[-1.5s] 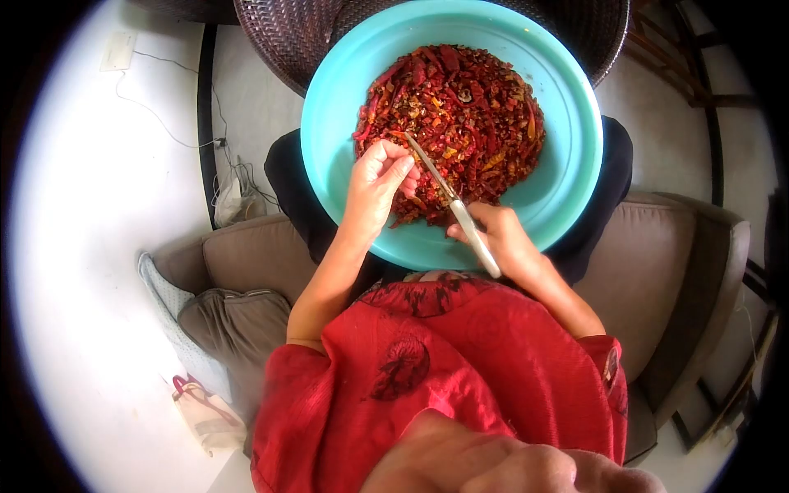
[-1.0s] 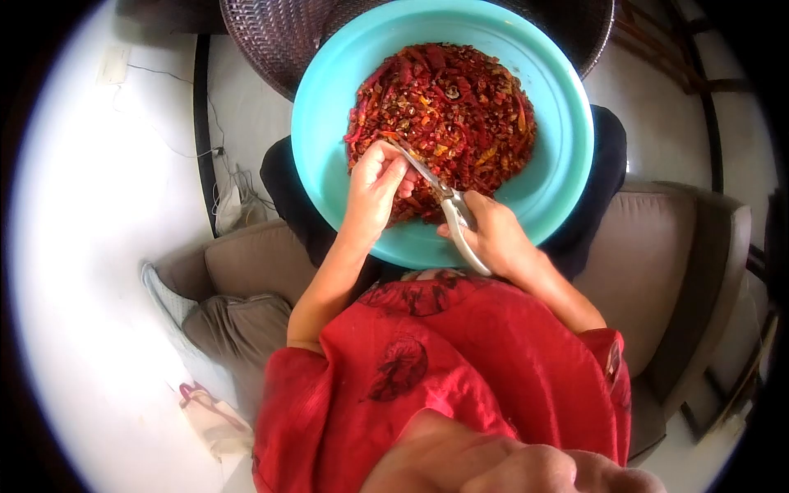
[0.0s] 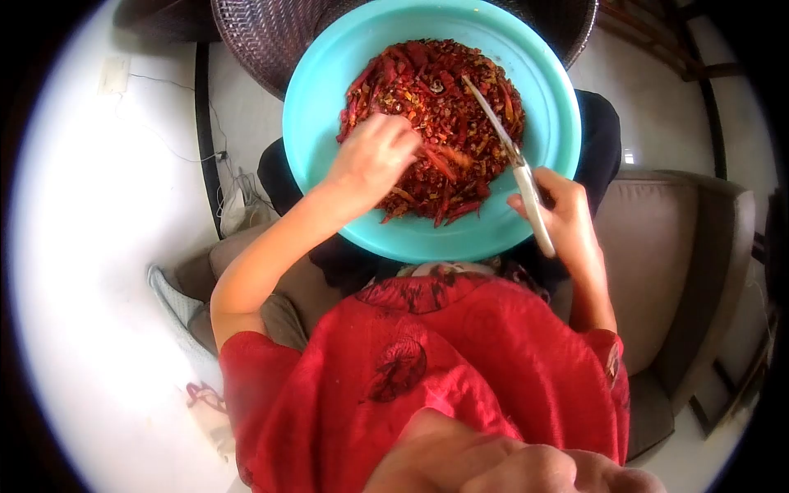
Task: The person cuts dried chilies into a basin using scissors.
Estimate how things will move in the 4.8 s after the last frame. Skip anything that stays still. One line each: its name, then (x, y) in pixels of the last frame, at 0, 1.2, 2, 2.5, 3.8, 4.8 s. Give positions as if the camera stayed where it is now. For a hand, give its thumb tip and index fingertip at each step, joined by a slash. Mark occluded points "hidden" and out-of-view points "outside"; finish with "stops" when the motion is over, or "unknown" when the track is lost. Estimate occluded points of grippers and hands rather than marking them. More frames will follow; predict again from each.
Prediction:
metal scissors with pale handles: (519, 164) (470, 164) (466, 154) (470, 145) (482, 160) (443, 172)
bunch of dried red chilies: (429, 154) (375, 141) (379, 106) (394, 140) (428, 139) (398, 141)
left hand: (408, 159)/(414, 142) (354, 135)/(369, 118) (376, 114)/(370, 104) (394, 150)/(392, 139) (429, 148)/(435, 146) (398, 151)/(401, 150)
right hand: (509, 198)/(523, 193) (463, 200)/(484, 196) (456, 188)/(473, 186) (459, 181)/(470, 173) (471, 201)/(485, 185) (433, 213)/(462, 188)

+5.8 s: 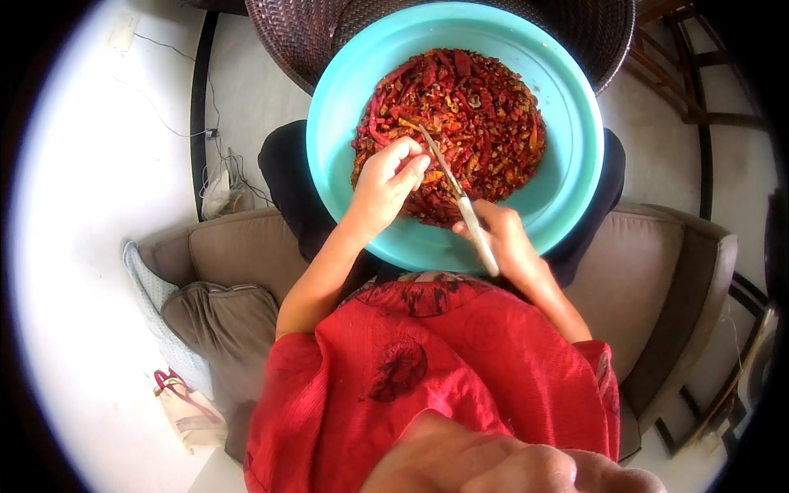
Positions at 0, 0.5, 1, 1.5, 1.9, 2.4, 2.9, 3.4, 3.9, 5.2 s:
left hand: (426, 161)/(425, 166) (426, 161)/(425, 166) (413, 162)/(414, 163) (422, 162)/(427, 158) (423, 159)/(427, 156) (419, 158)/(418, 159) (420, 160)/(422, 159) (416, 158)/(424, 150) (417, 155)/(420, 151) (418, 153)/(420, 155)

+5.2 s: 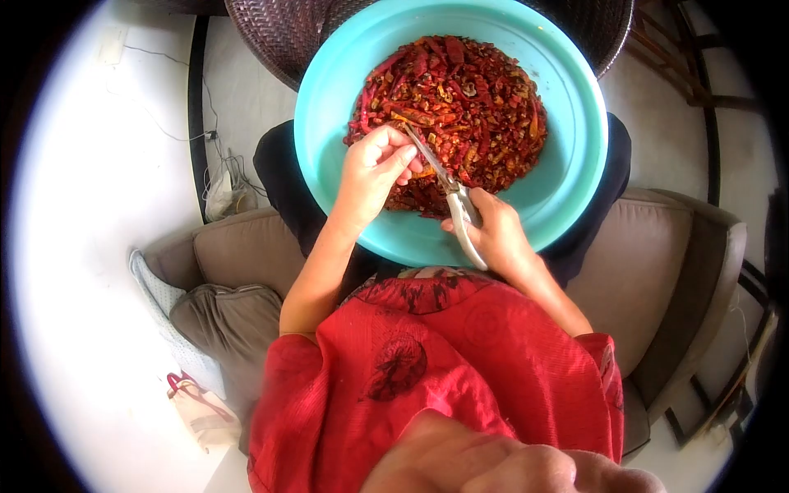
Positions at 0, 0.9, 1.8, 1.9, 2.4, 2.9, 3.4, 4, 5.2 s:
metal scissors with pale handles: (451, 187) (463, 176) (451, 182) stops
bunch of dried red chilies: (415, 149) (422, 123) (407, 148) (407, 148) (406, 152) (408, 146) (405, 141) (403, 144) (403, 154)
left hand: (410, 149)/(413, 151) (416, 128)/(419, 126) (408, 144)/(414, 151) (407, 146)/(413, 150) (405, 148)/(413, 148) (409, 150)/(417, 153) (404, 147)/(413, 151) (402, 148)/(412, 151) (400, 158)/(402, 149)
right hand: (447, 221)/(469, 210) (450, 220)/(474, 194) (443, 225)/(468, 202) (443, 220)/(472, 207) (442, 226)/(465, 216) (443, 221)/(471, 209) (446, 225)/(471, 214) (442, 222)/(472, 212) (460, 216)/(472, 195)

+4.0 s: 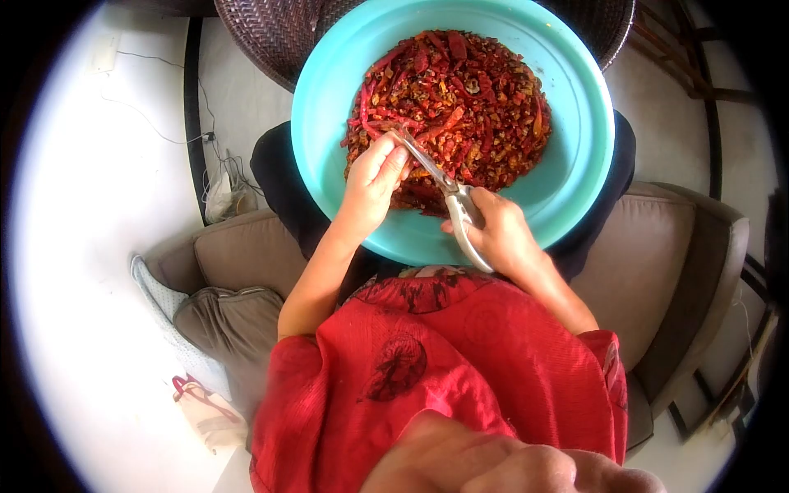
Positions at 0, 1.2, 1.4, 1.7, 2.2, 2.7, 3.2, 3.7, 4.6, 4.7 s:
metal scissors with pale handles: (449, 186) (451, 182) (449, 180) (446, 185) (446, 181) (453, 188) (453, 187) (480, 176) (449, 182) (448, 185)
bunch of dried red chilies: (404, 144) (404, 155) (406, 162) (404, 154) (405, 157) (404, 151) (408, 156) (400, 152) (402, 156) (406, 155)
left hand: (403, 149)/(414, 151) (402, 159)/(403, 149) (405, 165)/(411, 155) (402, 159)/(407, 155) (402, 160)/(408, 160) (401, 155)/(403, 158) (406, 159)/(404, 157) (390, 151)/(401, 149) (402, 160)/(409, 156) (400, 157)/(405, 158)
right hand: (445, 223)/(476, 212) (464, 216)/(476, 195) (449, 217)/(470, 188) (441, 228)/(467, 207) (442, 224)/(469, 187) (449, 231)/(475, 212) (449, 229)/(478, 209) (465, 207)/(474, 200) (445, 224)/(472, 188) (443, 232)/(468, 201)

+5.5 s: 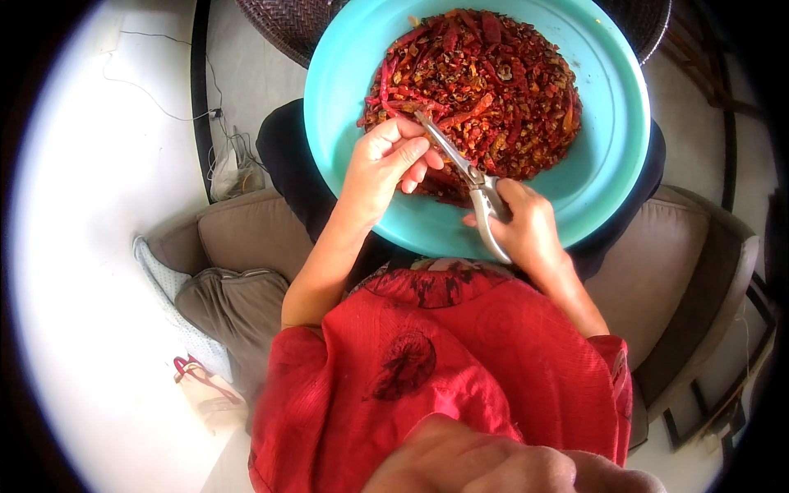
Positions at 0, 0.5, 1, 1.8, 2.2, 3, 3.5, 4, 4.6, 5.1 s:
metal scissors with pale handles: (475, 176) (473, 174) (482, 175) (478, 174) (501, 169) (491, 173) (479, 181) (475, 175) (486, 177) (478, 179)
yellow-orange dried chili: (451, 160) (451, 160) (451, 160) (451, 160) (451, 160) (448, 138) (439, 144) (430, 143) (432, 137) (428, 137)
left hand: (422, 140)/(429, 139) (424, 144)/(428, 142) (419, 136)/(428, 136) (419, 136)/(434, 134) (432, 141)/(429, 134) (438, 148)/(443, 143) (432, 147)/(436, 153) (430, 146)/(433, 150) (421, 140)/(421, 141) (422, 139)/(423, 142)
right hand: (467, 223)/(494, 201) (470, 215)/(497, 186) (474, 219)/(504, 205) (475, 215)/(503, 190) (491, 207)/(510, 199) (486, 221)/(512, 186) (470, 225)/(495, 207) (470, 220)/(498, 192) (471, 225)/(499, 194) (471, 218)/(497, 206)

